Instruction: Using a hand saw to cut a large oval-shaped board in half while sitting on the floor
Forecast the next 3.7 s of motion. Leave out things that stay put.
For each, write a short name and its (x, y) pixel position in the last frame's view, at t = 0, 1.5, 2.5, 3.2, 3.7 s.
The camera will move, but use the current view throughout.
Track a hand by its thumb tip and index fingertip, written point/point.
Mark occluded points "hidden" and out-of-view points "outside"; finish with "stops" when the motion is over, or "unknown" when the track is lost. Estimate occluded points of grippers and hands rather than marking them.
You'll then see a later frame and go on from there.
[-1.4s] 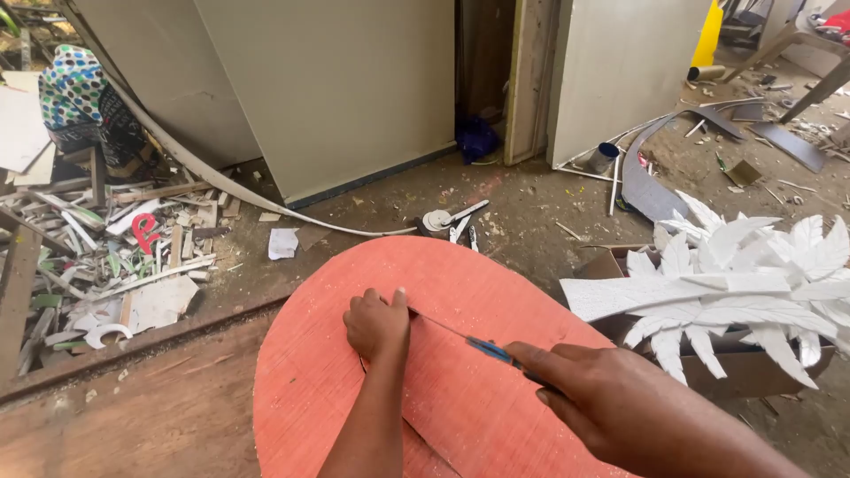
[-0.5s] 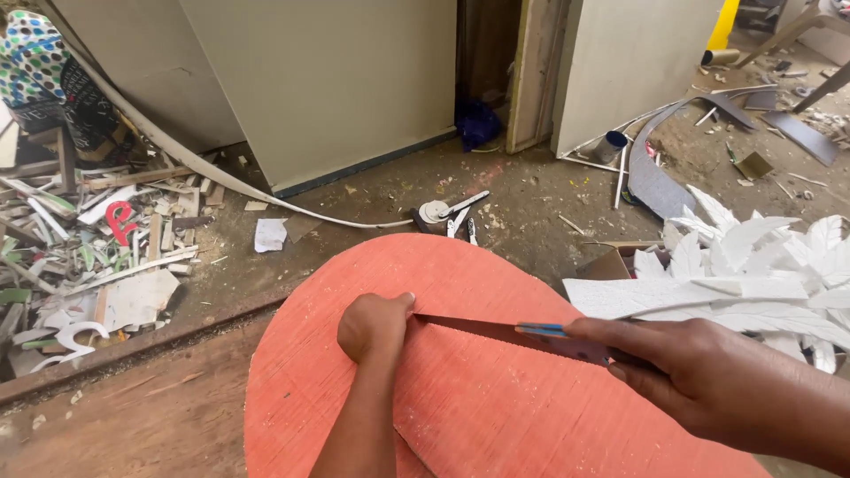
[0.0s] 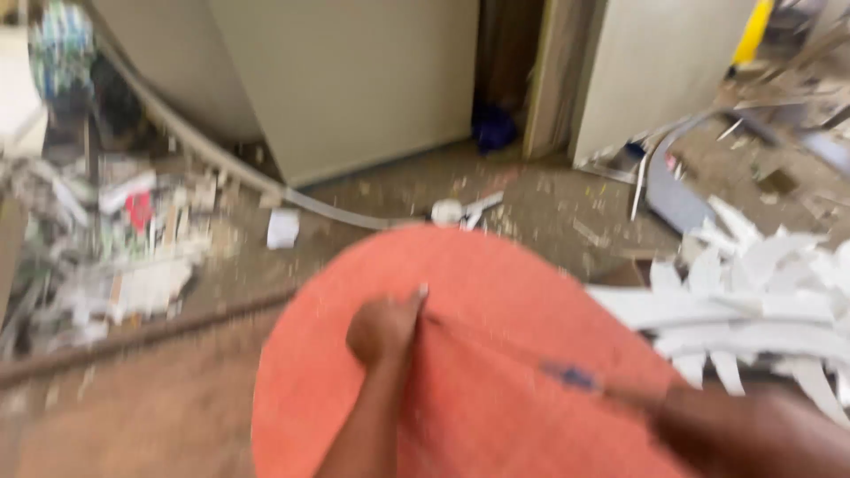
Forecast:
hand saw with blue and black handle: (558, 372) (552, 339) (564, 332) (568, 371) outside
large red oval board: (458, 385) (462, 401) (483, 406) (470, 398) (552, 372)
left hand: (426, 293)/(400, 317) (421, 296)/(400, 314) (425, 291)/(400, 321) (408, 287)/(396, 307) (280, 77)/(286, 147)
right hand: (680, 323)/(629, 281) (631, 366)/(576, 321) (660, 352)/(606, 307) (662, 437)/(611, 365) unknown

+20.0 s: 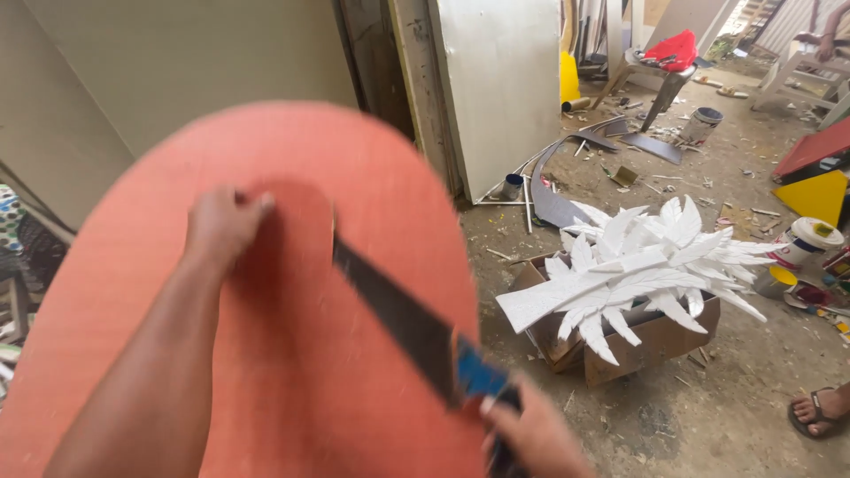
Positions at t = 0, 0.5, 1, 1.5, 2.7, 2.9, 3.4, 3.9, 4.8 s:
hand saw with blue and black handle: (445, 356) (501, 245) (485, 179) (440, 226) (519, 388) (518, 397) (503, 398) (515, 371) (495, 369)
large red oval board: (272, 345) (346, 310) (359, 270) (352, 301) (485, 469) (487, 470) (492, 467) (502, 458) (500, 444)
left hand: (269, 200)/(249, 215) (303, 162)/(278, 167) (238, 120)/(237, 134) (166, 177)/(139, 193) (372, 418)/(362, 425) (361, 443)/(349, 462) (385, 387)/(381, 378) (366, 389)/(359, 384) (380, 375)/(374, 375)
right hand: (483, 404)/(486, 387) (546, 269)/(548, 251) (584, 240)/(561, 166) (554, 290)/(536, 210) (585, 405)/(562, 370) (570, 414)/(552, 384) (559, 427)/(540, 393) (567, 359)/(563, 353) (551, 344)/(556, 346)

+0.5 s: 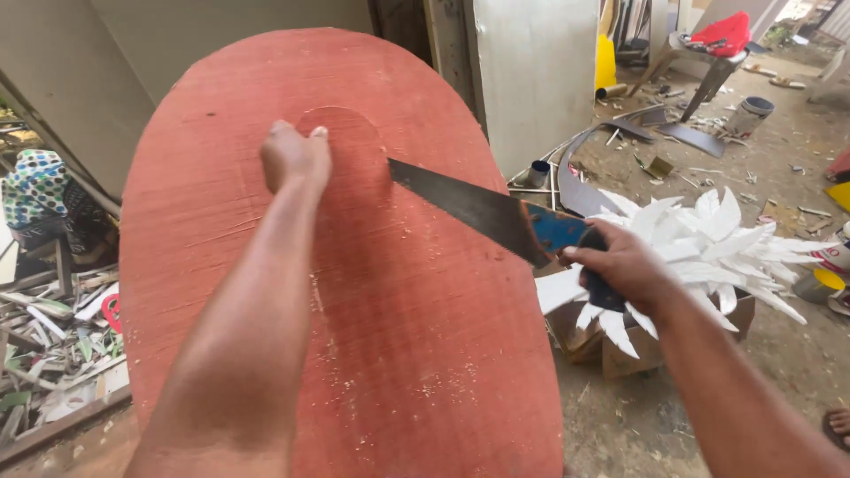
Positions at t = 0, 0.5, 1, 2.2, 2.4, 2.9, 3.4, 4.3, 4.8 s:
hand saw with blue and black handle: (518, 226) (503, 148) (450, 189) (528, 373) (526, 380) (511, 381) (526, 357) (506, 356) (523, 348)
large red oval board: (359, 285) (373, 245) (364, 276) (489, 453) (492, 454) (497, 452) (508, 444) (507, 430) (494, 430)
left hand: (321, 135)/(296, 138) (258, 87)/(256, 101) (186, 141)/(160, 157) (380, 394)/(369, 401) (367, 417)/(354, 434) (394, 366)/(390, 356) (375, 366)/(369, 361) (390, 353)/(384, 353) (406, 346)/(384, 363)
right hand: (564, 252)/(567, 235) (606, 216)/(586, 137) (569, 261)/(554, 176) (597, 394)/(575, 357) (580, 401)/(563, 370) (568, 413)/(550, 378) (581, 348)/(577, 342) (566, 334)/(572, 337) (589, 355)/(584, 340)

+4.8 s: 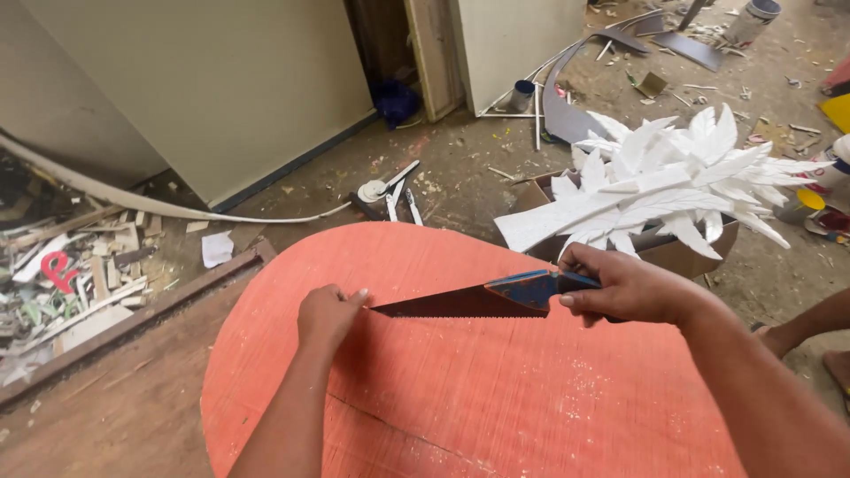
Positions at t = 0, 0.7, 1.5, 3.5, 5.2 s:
hand saw with blue and black handle: (494, 297) (519, 299) (520, 328) hidden hidden
right hand: (566, 303)/(561, 286) (610, 308)/(558, 270) (622, 351)/(576, 312) unknown

